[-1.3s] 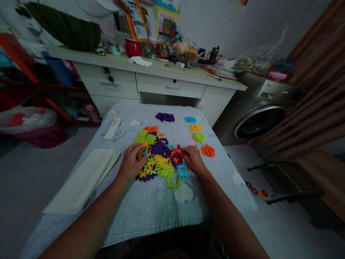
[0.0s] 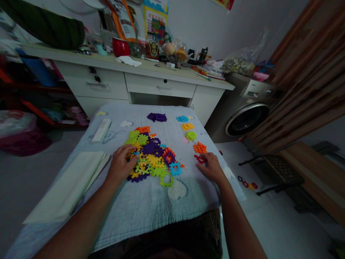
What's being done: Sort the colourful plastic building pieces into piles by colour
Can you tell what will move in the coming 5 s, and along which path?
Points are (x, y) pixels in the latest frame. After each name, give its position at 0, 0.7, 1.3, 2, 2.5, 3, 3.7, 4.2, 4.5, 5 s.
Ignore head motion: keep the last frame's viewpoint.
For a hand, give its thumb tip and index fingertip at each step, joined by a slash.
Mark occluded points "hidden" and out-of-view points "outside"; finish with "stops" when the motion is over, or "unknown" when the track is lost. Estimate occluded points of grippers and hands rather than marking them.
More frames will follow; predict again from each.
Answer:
blue square piece: (176, 169) (176, 169) (179, 165) (187, 127) (183, 118) (181, 117) stops
right hand: (200, 164)/(200, 156) (204, 162)/(200, 159) (179, 171)/(178, 158) (187, 131)/(188, 124) (185, 120)/(186, 116) (182, 121)/(184, 116) (184, 123)/(188, 116) (184, 129)/(188, 122) (184, 127)/(188, 119) (189, 144)/(189, 131)

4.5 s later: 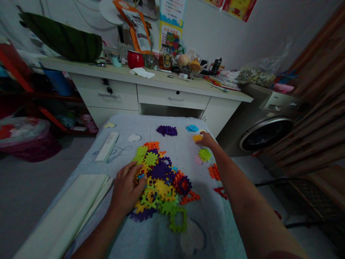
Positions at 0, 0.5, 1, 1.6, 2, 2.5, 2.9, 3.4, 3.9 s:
purple ring gear: (184, 186) (184, 186) (184, 186) (184, 186) (184, 186) (184, 186) (185, 182) (192, 177) (195, 180)
right hand: (196, 142)/(201, 134) (203, 165)/(202, 148) (201, 156)/(202, 146) (216, 182)/(215, 161) (214, 174)/(212, 164) (207, 170)/(208, 159) (179, 192)/(180, 171) (186, 180)/(189, 163) (198, 174)/(193, 166)

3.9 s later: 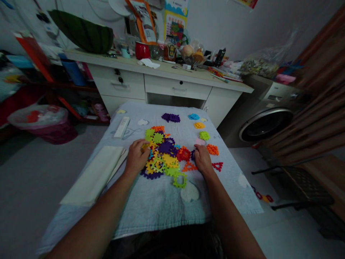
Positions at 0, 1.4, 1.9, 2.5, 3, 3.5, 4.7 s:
purple ring gear: (194, 155) (173, 118) (172, 117) (172, 117) (172, 117) (172, 117) hidden
solid purple gear: (165, 147) (165, 147) (166, 146) (166, 144) (173, 135) (176, 134) (173, 120)
right hand: (196, 150)/(193, 146) (174, 123)/(175, 119) (166, 150)/(168, 141) (169, 141)/(166, 139) (178, 135)/(178, 134) (181, 135)/(181, 133) (179, 123)/(179, 121)

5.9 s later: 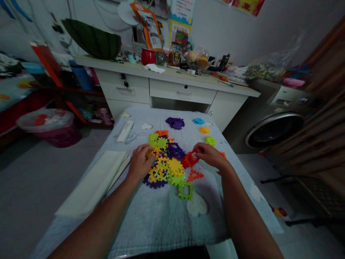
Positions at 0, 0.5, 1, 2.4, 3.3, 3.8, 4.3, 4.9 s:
red square piece: (191, 158) (207, 153) (227, 176) (232, 176) stops
small orange building piece: hidden (189, 159) (189, 159) (193, 158) (194, 159) (211, 156) stops
right hand: (197, 155)/(195, 153) (207, 150)/(205, 150) (230, 170)/(228, 169) (191, 162)/(191, 159) (193, 164)/(192, 155) (215, 158)/(212, 149) (213, 160)/(208, 153) (211, 162)/(206, 154)

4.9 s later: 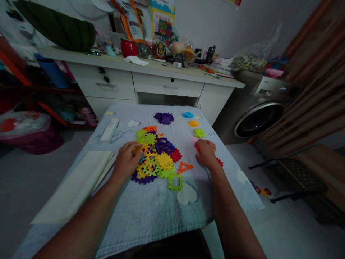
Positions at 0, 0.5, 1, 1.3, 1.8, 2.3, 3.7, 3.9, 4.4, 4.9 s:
orange triangle piece: (184, 167) (182, 169) (182, 168) (182, 168) (182, 162) (184, 159) (204, 147) stops
right hand: (200, 153)/(195, 146) (183, 163)/(183, 160) (182, 166)/(181, 163) (181, 169)/(181, 163) (183, 158)/(183, 157) (183, 163)/(180, 154) (174, 159)/(175, 146) (176, 160)/(173, 148) (178, 159)/(174, 148) (179, 157)/(178, 146)

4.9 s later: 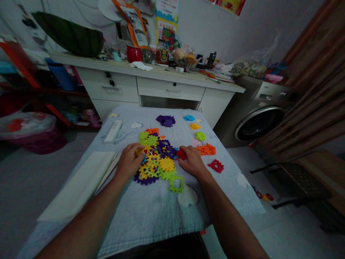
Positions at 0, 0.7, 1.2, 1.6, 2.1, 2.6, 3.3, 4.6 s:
solid red gear: (182, 154) (211, 158) (215, 165) stops
right hand: (180, 159)/(179, 148) (211, 163)/(206, 153) (217, 170)/(209, 162) (214, 170)/(209, 157) (172, 154)/(167, 145) (172, 153)/(168, 149) (175, 150)/(172, 148) (173, 147)/(174, 150)

